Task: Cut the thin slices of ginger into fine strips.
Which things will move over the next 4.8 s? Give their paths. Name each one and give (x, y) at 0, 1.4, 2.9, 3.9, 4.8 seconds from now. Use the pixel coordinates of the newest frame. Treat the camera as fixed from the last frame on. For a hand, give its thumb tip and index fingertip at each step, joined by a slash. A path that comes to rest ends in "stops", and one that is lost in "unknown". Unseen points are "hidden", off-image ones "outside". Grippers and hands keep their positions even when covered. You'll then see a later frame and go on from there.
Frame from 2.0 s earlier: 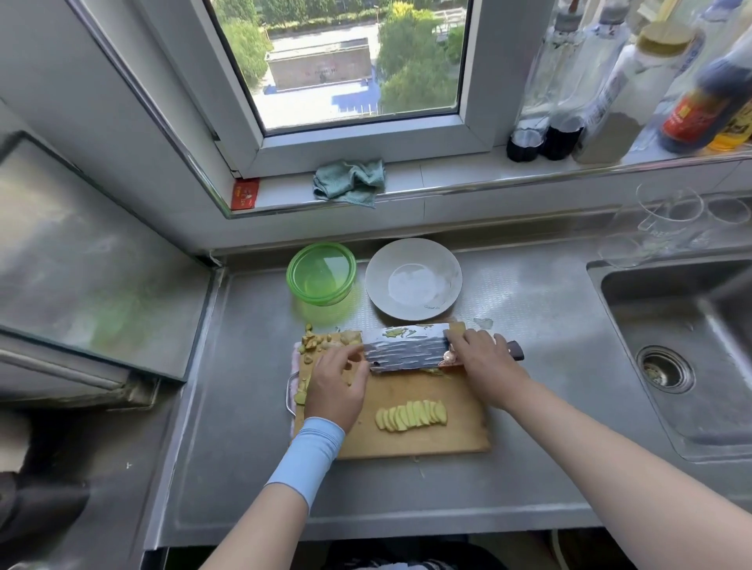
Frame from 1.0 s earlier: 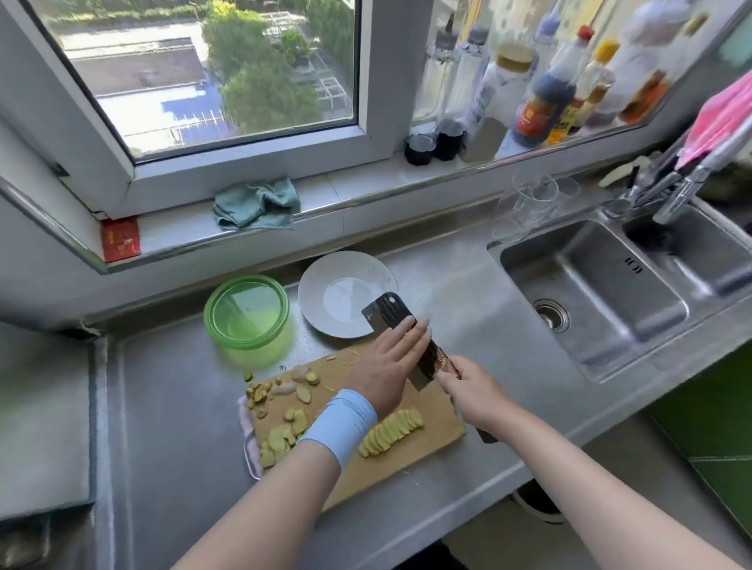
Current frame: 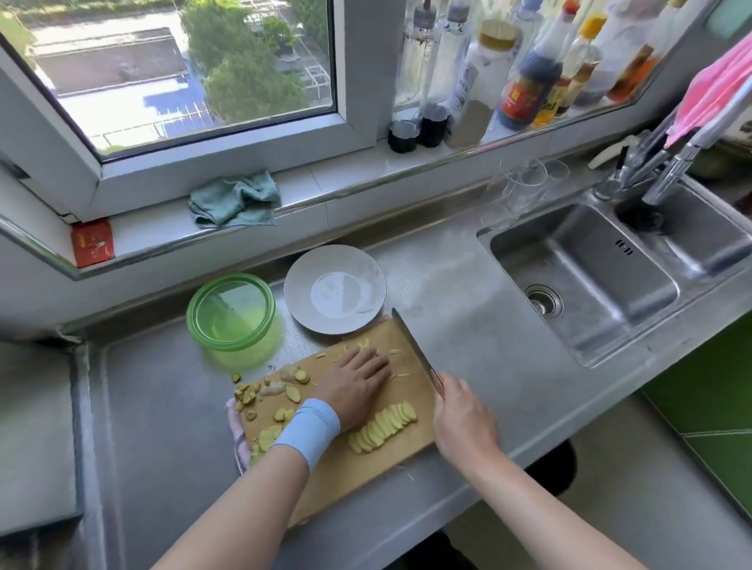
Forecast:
steel cleaver: (417, 350) (370, 361) (412, 410) (407, 407) (405, 405)
pile of fine ginger strips: (358, 351) (342, 357) stops
left hand: (367, 396)/(380, 384) (371, 437)/(361, 416) (398, 421)/(409, 418) stops
right hand: (438, 392)/(437, 377) (416, 353)/(416, 358) (451, 464)/(442, 420) (448, 455)/(435, 434) (443, 451)/(432, 432)

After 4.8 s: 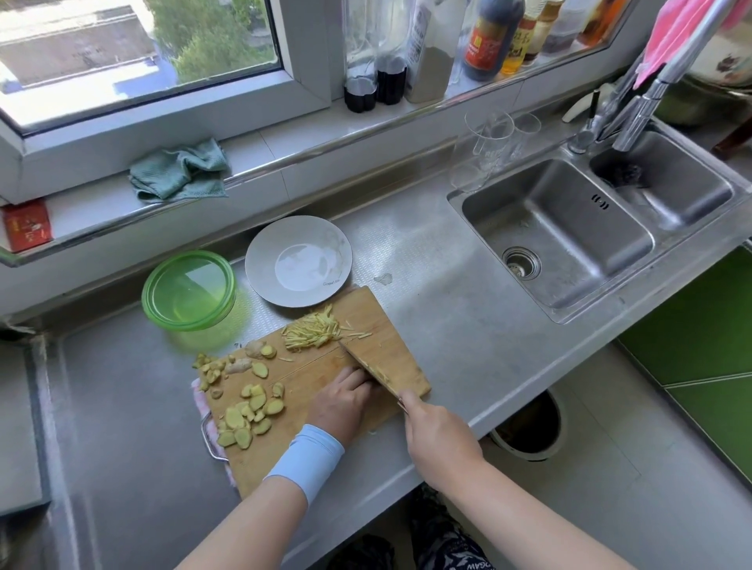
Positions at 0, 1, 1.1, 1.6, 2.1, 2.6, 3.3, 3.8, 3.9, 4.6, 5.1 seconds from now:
steel cleaver: (372, 371) (373, 371) (378, 378) (381, 381) (384, 386) (381, 381) (369, 371) (370, 374) (381, 385) (369, 374) (368, 373)
right hand: (411, 414)/(400, 396) (405, 409)/(400, 397) (416, 417)/(407, 398) (421, 421)/(414, 409) (425, 428)/(416, 415) (421, 423)/(414, 414) (404, 411)/(402, 403) (408, 412)/(407, 410) (417, 419)/(412, 416) (402, 410)/(405, 412) (404, 412)/(401, 405)

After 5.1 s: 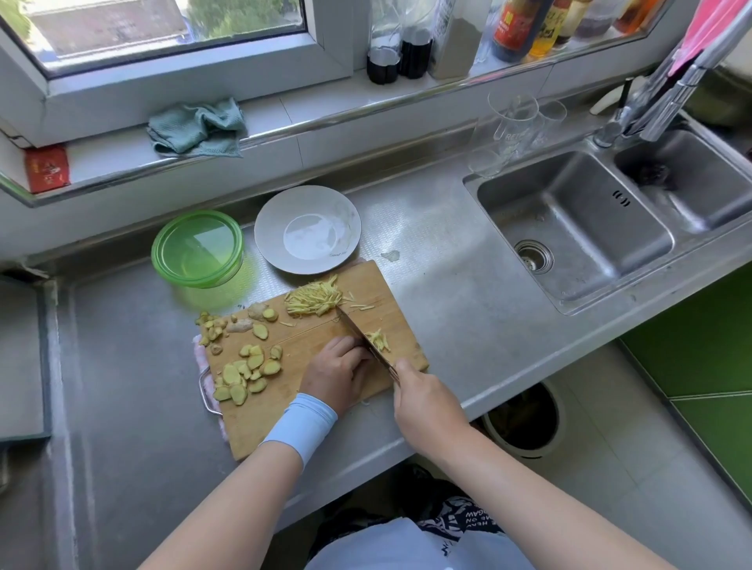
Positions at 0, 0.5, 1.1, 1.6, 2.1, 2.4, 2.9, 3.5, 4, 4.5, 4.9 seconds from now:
steel cleaver: (367, 341) (369, 344) (377, 352) (372, 349) (369, 347) (363, 342) (365, 345) (368, 350) (367, 348) (366, 345) (368, 353)
right hand: (400, 381)/(397, 375) (405, 384)/(400, 377) (411, 393)/(406, 388) (403, 387)/(405, 390) (407, 391)/(399, 374) (400, 386)/(394, 371) (405, 391)/(399, 378) (408, 396)/(402, 392) (407, 395)/(402, 391) (404, 391)/(400, 386) (408, 397)/(400, 385)

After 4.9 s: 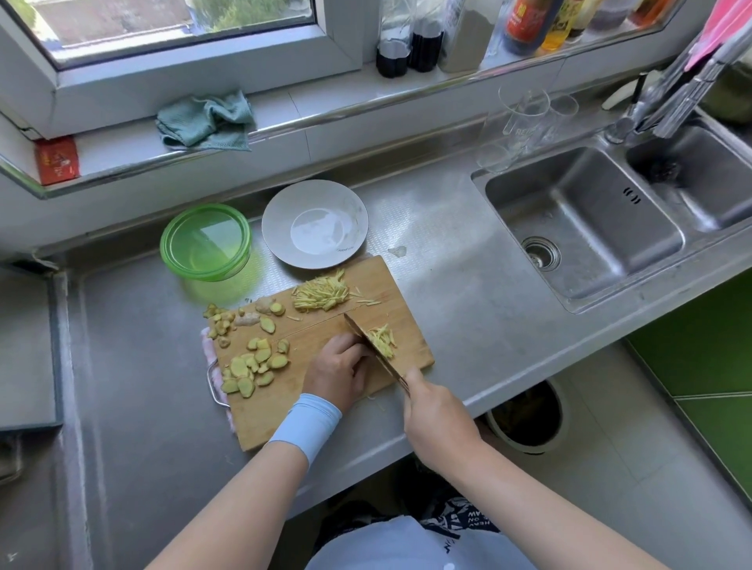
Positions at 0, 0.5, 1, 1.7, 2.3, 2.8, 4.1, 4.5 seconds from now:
steel cleaver: (375, 349) (371, 345) (365, 339) (371, 350) (367, 344) stops
right hand: (413, 393)/(406, 382) (408, 388)/(406, 386) (402, 382)/(397, 370) (412, 395)/(405, 384) (408, 391)/(402, 385) (399, 384)/(392, 371) (391, 379)/(391, 373) (396, 383)/(395, 378)

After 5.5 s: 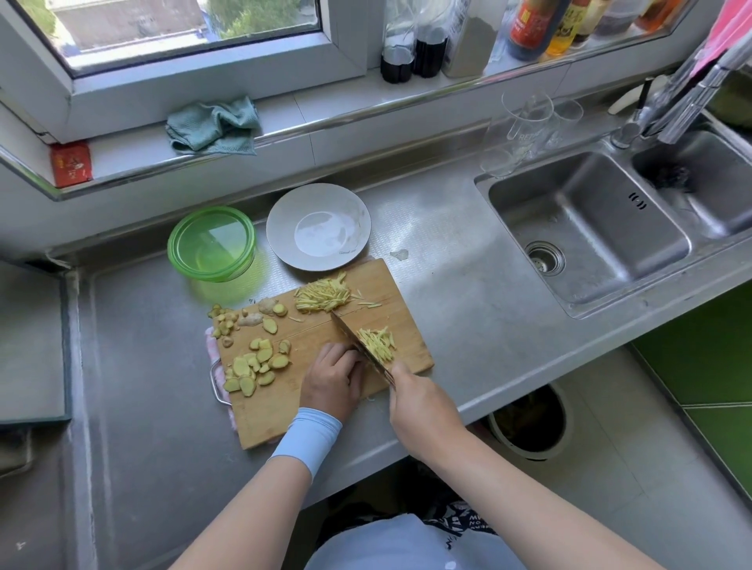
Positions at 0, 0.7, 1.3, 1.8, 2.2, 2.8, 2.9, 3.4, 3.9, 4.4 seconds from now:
right hand: (398, 386)/(394, 381) (405, 398)/(400, 395) (390, 386)/(388, 380) (397, 393)/(392, 384) (391, 389)/(386, 381) (400, 402)/(394, 397) (398, 399)/(395, 398) (394, 397)/(389, 389) (389, 387)/(390, 386) (393, 399)/(386, 380)

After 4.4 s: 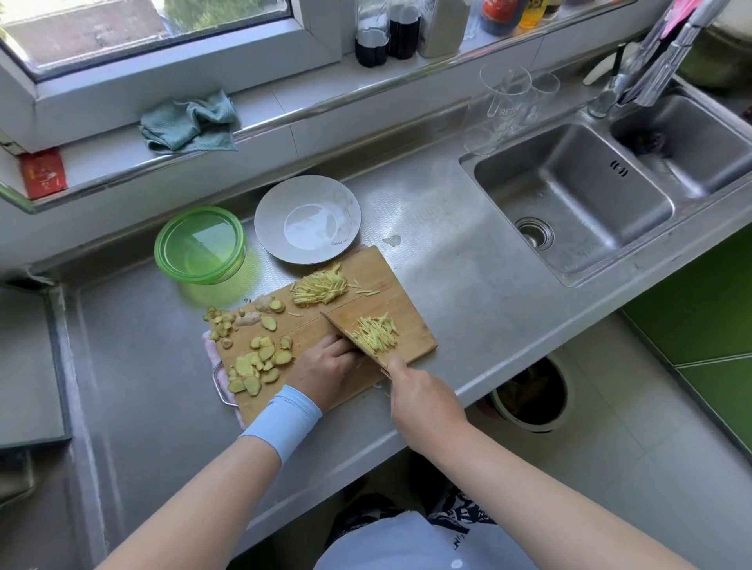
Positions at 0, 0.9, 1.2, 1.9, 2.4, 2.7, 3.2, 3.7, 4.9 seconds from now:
right hand: (401, 382)/(393, 365) (392, 378)/(387, 367) (391, 378)/(386, 366) (401, 381)/(393, 365) (384, 372)/(381, 360) (388, 376)/(387, 371) (387, 377)/(383, 357) (395, 387)/(387, 362) (382, 375)/(382, 370)

